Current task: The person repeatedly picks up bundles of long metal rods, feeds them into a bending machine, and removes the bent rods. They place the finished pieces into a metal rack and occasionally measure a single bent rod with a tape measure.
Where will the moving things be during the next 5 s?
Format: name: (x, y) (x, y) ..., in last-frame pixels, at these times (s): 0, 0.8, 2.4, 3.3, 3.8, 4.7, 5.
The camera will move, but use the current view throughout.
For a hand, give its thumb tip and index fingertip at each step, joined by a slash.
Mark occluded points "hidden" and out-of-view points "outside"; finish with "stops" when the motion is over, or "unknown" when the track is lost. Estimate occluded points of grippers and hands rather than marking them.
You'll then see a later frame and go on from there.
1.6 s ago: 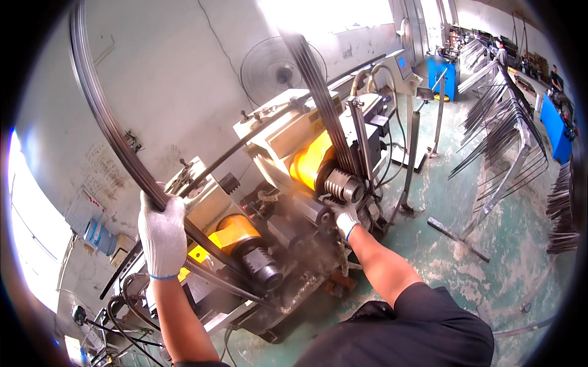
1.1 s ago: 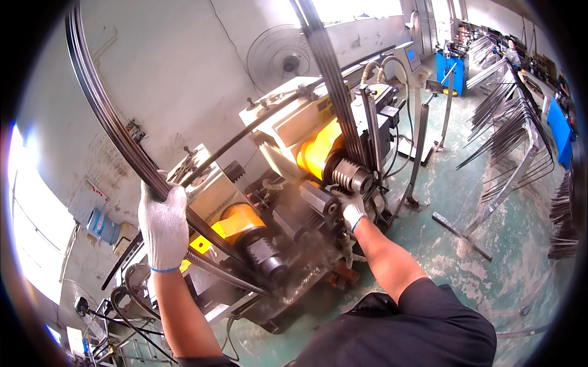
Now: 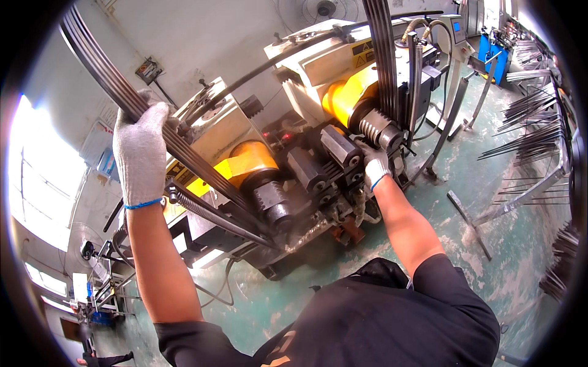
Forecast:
bundle of dark metal rods: (329, 191) (332, 184) (547, 224) hidden hidden hidden hidden
left hand: (157, 103)/(156, 98) (154, 139)/(152, 129) (432, 278)/(437, 273) (456, 300)/(452, 298) outside outside outside
right hand: (355, 142)/(363, 134) (357, 157)/(354, 151) (557, 180)/(557, 182) (512, 229)/(512, 223) (404, 275)/(400, 269) outside outside

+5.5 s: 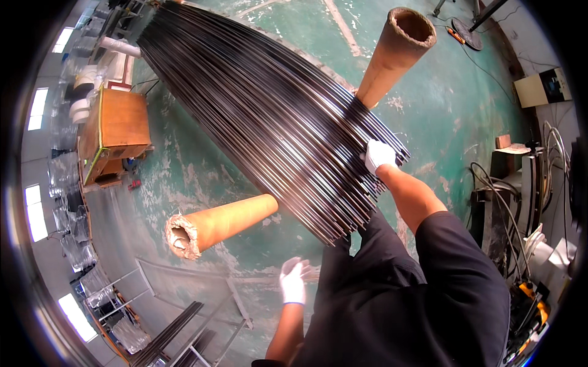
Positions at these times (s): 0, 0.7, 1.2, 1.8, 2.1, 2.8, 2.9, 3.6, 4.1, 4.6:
bundle of dark metal rods: hidden (300, 98) (313, 119) (346, 214) (405, 260) (502, 338) (508, 333) (520, 320) (517, 323) (513, 331)
left hand: (299, 264)/(298, 259) (321, 243)/(318, 235) (321, 233)/(320, 227) (370, 211)/(373, 221) (428, 270)/(428, 273) (539, 318)/(542, 313) (547, 302)/(549, 296) (550, 265)/(548, 269) (557, 252)/(556, 256) (550, 271)/(548, 271)
right hand: (362, 155)/(371, 151) (361, 152)/(363, 154) (403, 206)/(409, 218) (427, 340)/(429, 343) (446, 348)/(447, 349) (476, 353)/(478, 351) (480, 355)/(481, 353) (504, 343)/(507, 340) (507, 339)/(508, 335) (500, 346)/(499, 342)

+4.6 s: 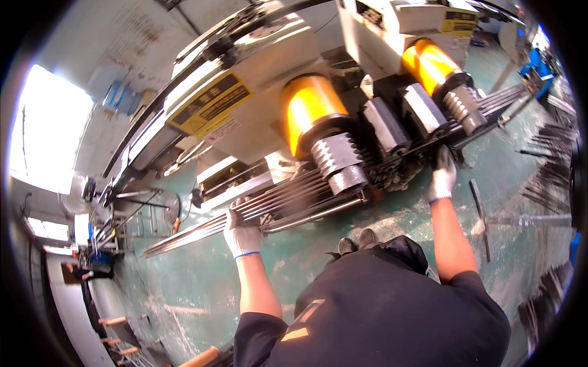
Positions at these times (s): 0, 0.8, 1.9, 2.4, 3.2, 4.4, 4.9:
bundle of dark metal rods: (390, 163) (326, 180) (323, 177) (346, 177) (396, 152) stops
left hand: (227, 209)/(235, 203) (209, 228)/(222, 221) (143, 257)/(147, 250) (148, 253)/(148, 247) (185, 265)/(196, 261) (274, 251)/(279, 244) (242, 235)/(248, 234)
right hand: (445, 147)/(439, 145) (402, 206)/(401, 207) (394, 243)/(397, 249) (385, 246)/(390, 254) (395, 240)/(396, 247) (419, 261)/(421, 267) (417, 228)/(422, 228)

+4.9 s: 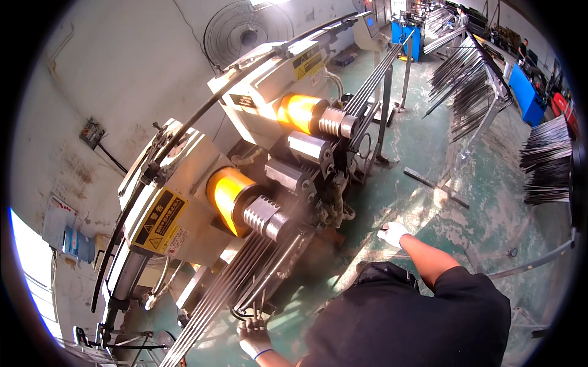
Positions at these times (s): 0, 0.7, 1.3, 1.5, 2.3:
left hand: (238, 328)/(243, 324) (87, 290)/(95, 273) (154, 128)/(142, 115) (150, 142)/(138, 126) (150, 140)/(138, 127)
right hand: (377, 233)/(382, 231) (342, 163)/(340, 165) (315, 141)/(316, 139) (313, 143)/(314, 142) (312, 145)/(311, 145)

